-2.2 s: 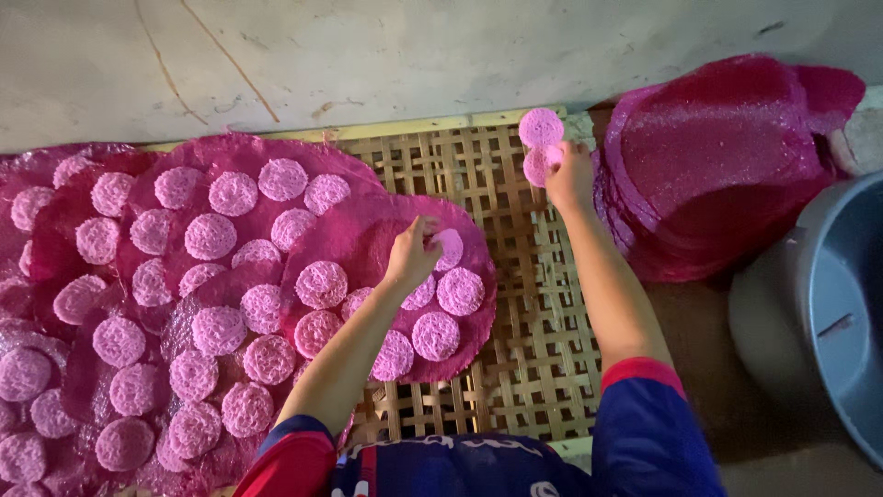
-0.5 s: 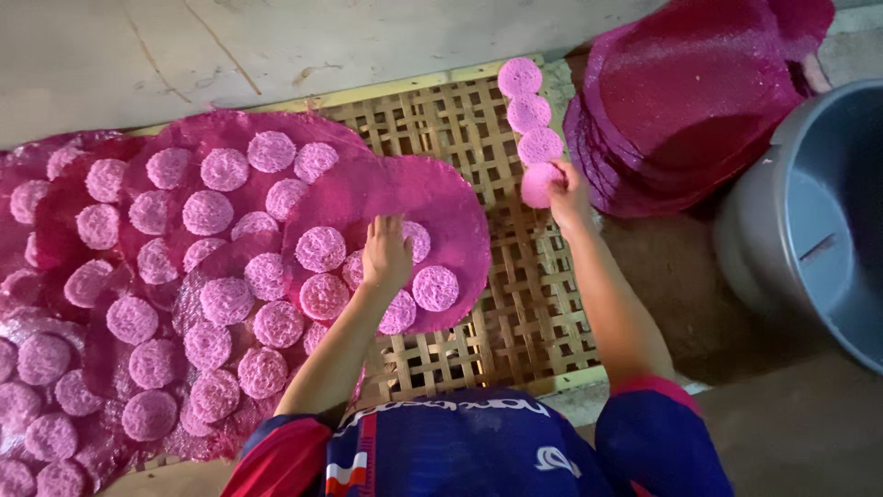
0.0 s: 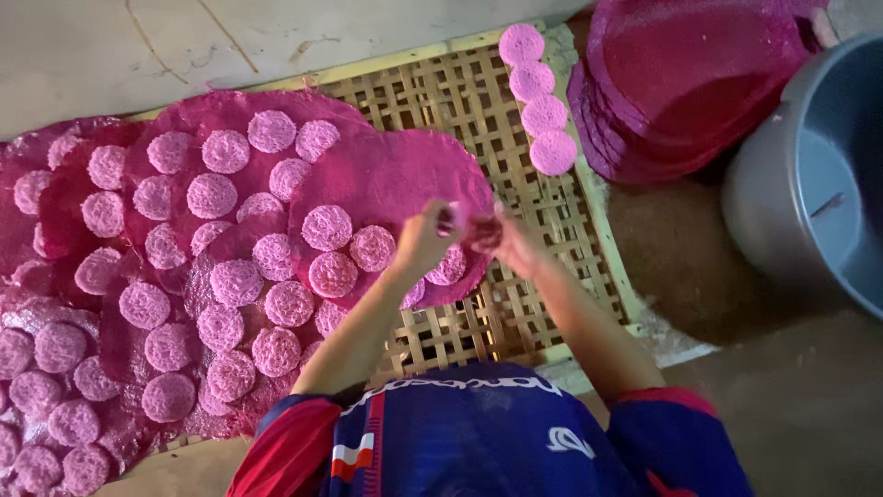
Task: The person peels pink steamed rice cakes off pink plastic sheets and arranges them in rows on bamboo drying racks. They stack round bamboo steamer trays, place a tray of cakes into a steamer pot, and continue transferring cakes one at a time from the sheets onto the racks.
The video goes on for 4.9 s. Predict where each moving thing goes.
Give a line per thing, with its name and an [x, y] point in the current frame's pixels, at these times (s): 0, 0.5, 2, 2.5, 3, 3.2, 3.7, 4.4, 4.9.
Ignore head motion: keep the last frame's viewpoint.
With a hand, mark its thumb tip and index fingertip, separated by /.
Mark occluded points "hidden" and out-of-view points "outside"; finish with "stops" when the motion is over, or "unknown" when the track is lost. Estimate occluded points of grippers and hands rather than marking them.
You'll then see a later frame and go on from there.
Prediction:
pink rice cake: [448, 221] [560, 186] [570, 186] stops
pink rice cake: [410, 290] [394, 278] [581, 224] stops
pink rice cake: [446, 264] [446, 264] [487, 285] [595, 261] stops
pink rice cake: [373, 248] [373, 248] [373, 248] [411, 283] [561, 311] [608, 301] stops
pink rice cake: [327, 228] [327, 228] [327, 228] [327, 228] [327, 228] [327, 228] [327, 228] [324, 206] [474, 50]
left hand: [461, 226]/[454, 216] [438, 257]/[432, 234] [450, 296]/[443, 270] [404, 277]/[397, 266] [474, 341]/[465, 316] [445, 331]/[437, 310] [380, 316]/[372, 298] [334, 262]/[316, 246] [337, 270]/[327, 259]
right hand: [493, 205]/[471, 221] [562, 183]/[573, 163] [503, 281]/[494, 270] [600, 267]/[621, 239] [570, 307]/[576, 298] [607, 299]/[619, 276] [556, 279]/[584, 255] [340, 200]/[337, 197] [471, 49]/[473, 28]

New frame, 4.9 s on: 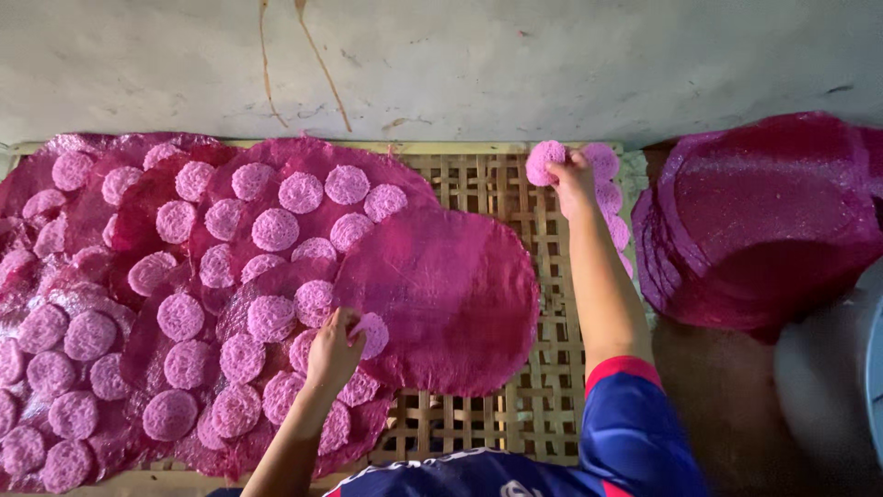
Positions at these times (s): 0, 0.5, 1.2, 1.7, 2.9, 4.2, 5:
pink rice cake: [367, 334] [396, 316] [553, 191] [562, 199] stops
round pink plastic sheet: [436, 301] [436, 301] [436, 301] [429, 311] [738, 276] stops
round pink plastic sheet: [298, 367] [298, 367] [298, 367] [298, 367] [298, 367] [311, 344] [397, 295]
left hand: [362, 333]/[355, 320] [399, 307]/[396, 306] [387, 336]/[385, 319] [362, 354]/[355, 336] [369, 350]/[369, 335] [261, 276]/[249, 268] [407, 239]/[396, 217]
right hand: [544, 161]/[550, 142] [504, 196]/[509, 193] [548, 193]/[563, 163] [484, 272]/[494, 262] [867, 404]/outside [393, 303]/[402, 290] [492, 285]/[502, 272]

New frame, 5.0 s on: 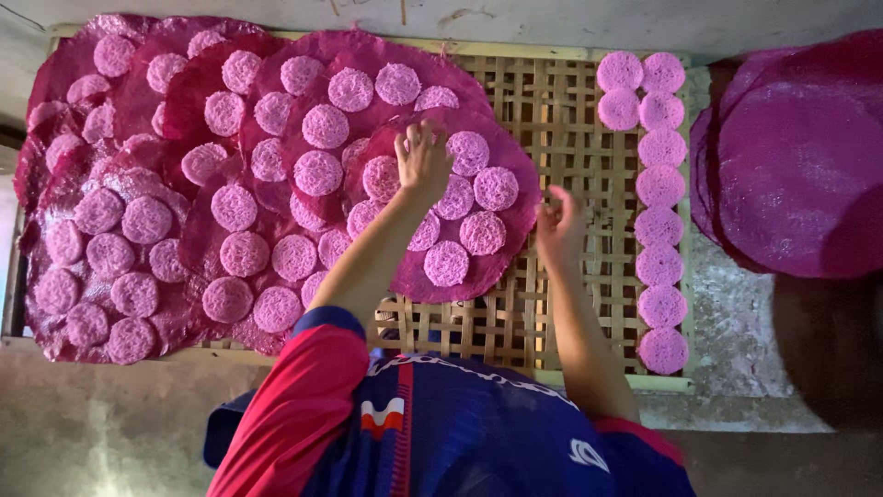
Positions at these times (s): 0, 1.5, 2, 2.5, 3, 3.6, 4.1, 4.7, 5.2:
pink rice cake: [495, 188] [544, 217] [618, 180] [628, 185] stops
pink rice cake: [316, 216] [316, 216] [316, 216] [511, 206] [618, 220] [628, 224] stops
pink rice cake: [453, 196] [453, 196] [453, 196] [453, 196] [453, 196] [582, 267] [628, 264] [633, 283] [633, 283]
pink rice cake: [481, 232] [481, 232] [481, 232] [481, 232] [481, 232] [481, 232] [485, 243] [622, 312] [633, 344]
pink rice cake: [446, 262] [446, 262] [446, 262] [446, 262] [446, 262] [446, 262] [446, 262] [451, 276] [470, 326]
left hand: [451, 148]/[440, 125] [534, 216]/[527, 190] [412, 145]/[396, 114] [504, 227]/[488, 191] [440, 196]/[432, 178] [498, 264]/[494, 232] [473, 244]/[471, 230] [441, 281]/[444, 244] [472, 329]/[479, 311]
right hand: [537, 198]/[547, 186] [567, 187]/[543, 197] [618, 173]/[632, 142] [537, 193]/[515, 196] [618, 220]/[635, 197] [576, 264]/[585, 242] [593, 255]/[612, 232] [602, 306]/[619, 286] [521, 327]/[503, 316]

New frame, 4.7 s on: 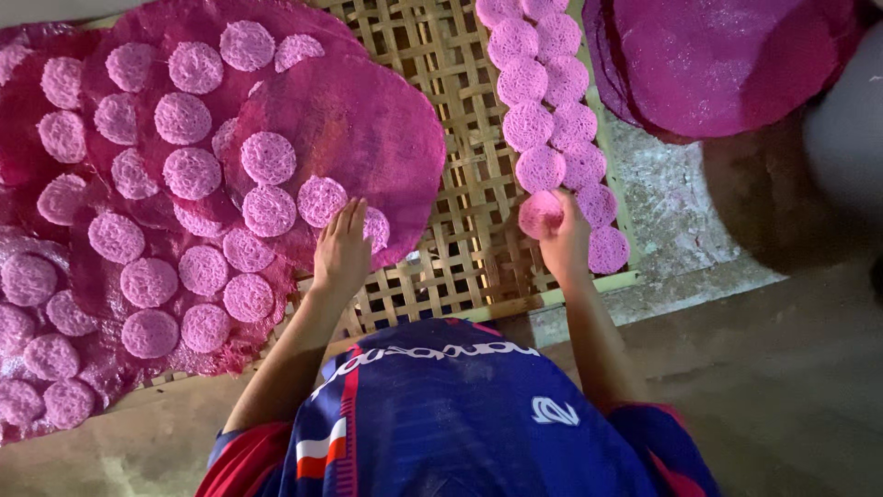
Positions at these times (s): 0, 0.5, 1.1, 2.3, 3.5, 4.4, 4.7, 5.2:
pink rice cake: [541, 214] [543, 195] stops
pink rice cake: [370, 229] [406, 270] [572, 243] [572, 235] stops
pink rice cake: [322, 202] [322, 202] [322, 202] [337, 217] [485, 18] outside stops
pink rice cake: [268, 157] [268, 157] [268, 157] [268, 157] [268, 157] [332, 106] [429, 34] [453, 1]
left hand: [371, 238]/[361, 198] [409, 276]/[412, 256] [393, 304]/[392, 283] [342, 221]/[330, 201] [291, 168]/[270, 146] [349, 119]/[335, 110] [311, 149]/[288, 130] [269, 201]/[252, 198]
right hand: [540, 215]/[550, 189] [464, 260]/[446, 254] [573, 250]/[587, 223] [371, 264]/[365, 256] [486, 34]/[489, 13] [387, 64]/[380, 86] [432, 39]/[435, 25] [469, 15]/outside

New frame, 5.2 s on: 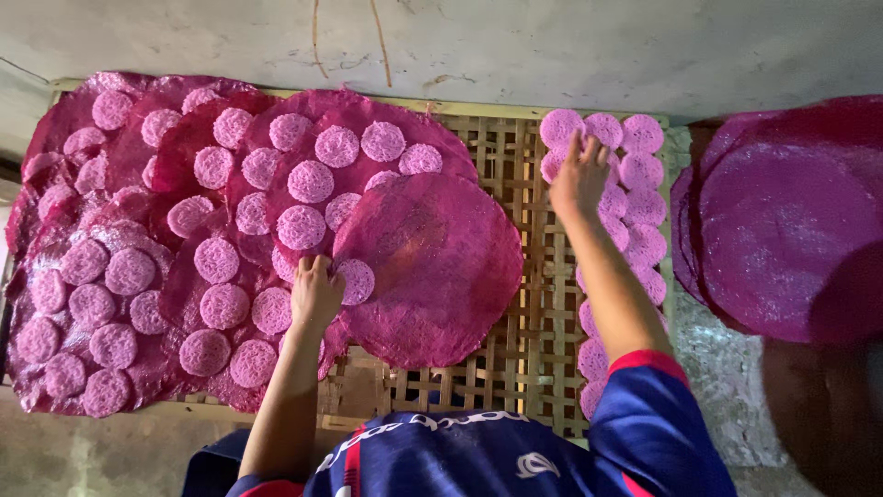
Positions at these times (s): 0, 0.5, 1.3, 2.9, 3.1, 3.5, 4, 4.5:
pink rice cake: [353, 282] [417, 284] [428, 291] [554, 215] stops
pink rice cake: hidden hidden hidden [398, 232] [398, 232] [408, 236] [539, 252] [557, 247]
round pink plastic sheet: [425, 269] [477, 263] [474, 268] [733, 246] stops
left hand: [340, 272]/[327, 264] [418, 283]/[413, 283] [406, 276]/[401, 262] [336, 259]/[336, 247] [360, 236]/[359, 219] [409, 229]/[398, 215] [406, 205]/[381, 174] [400, 188]/[377, 162]
right hand: [562, 170]/[577, 131] [434, 267]/[421, 261] [446, 298]/[441, 291] unknown

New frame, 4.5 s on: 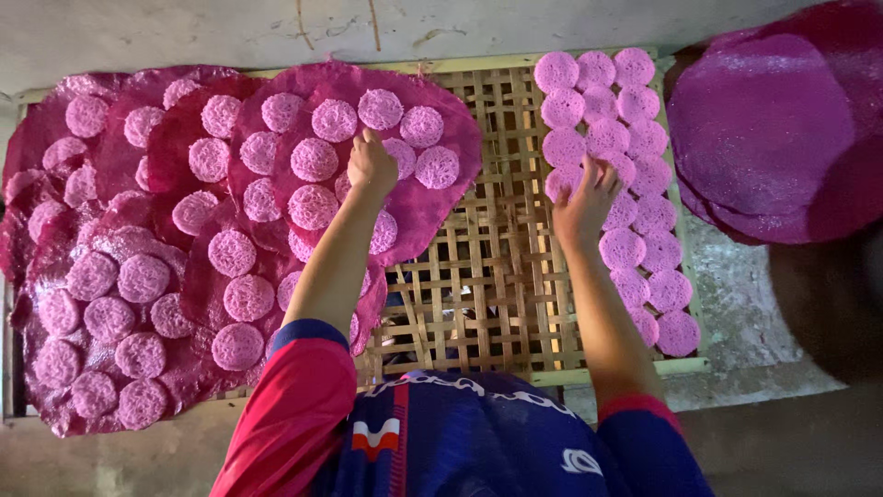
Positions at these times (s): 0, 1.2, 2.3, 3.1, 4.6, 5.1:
pink rice cake: [396, 159] [571, 222] [578, 227] stops
pink rice cake: [437, 167] [437, 167] [580, 267] stops
pink rice cake: [353, 184] [353, 184] [353, 184] [372, 184] [591, 314] [591, 314]
pink rice cake: [379, 231] [379, 231] [379, 231] [379, 231] [572, 352] [602, 361]
left hand: [397, 152]/[369, 129] [402, 206]/[394, 184] [435, 290]/[430, 264] [381, 186]/[371, 165] [471, 365]/[476, 336] [455, 347]/[462, 325]
right hand: [566, 178]/[587, 145] [572, 225]/[608, 191] [575, 267]/[595, 248] [439, 278]/[441, 259] [576, 356]/[586, 338] [599, 372]/[632, 352]

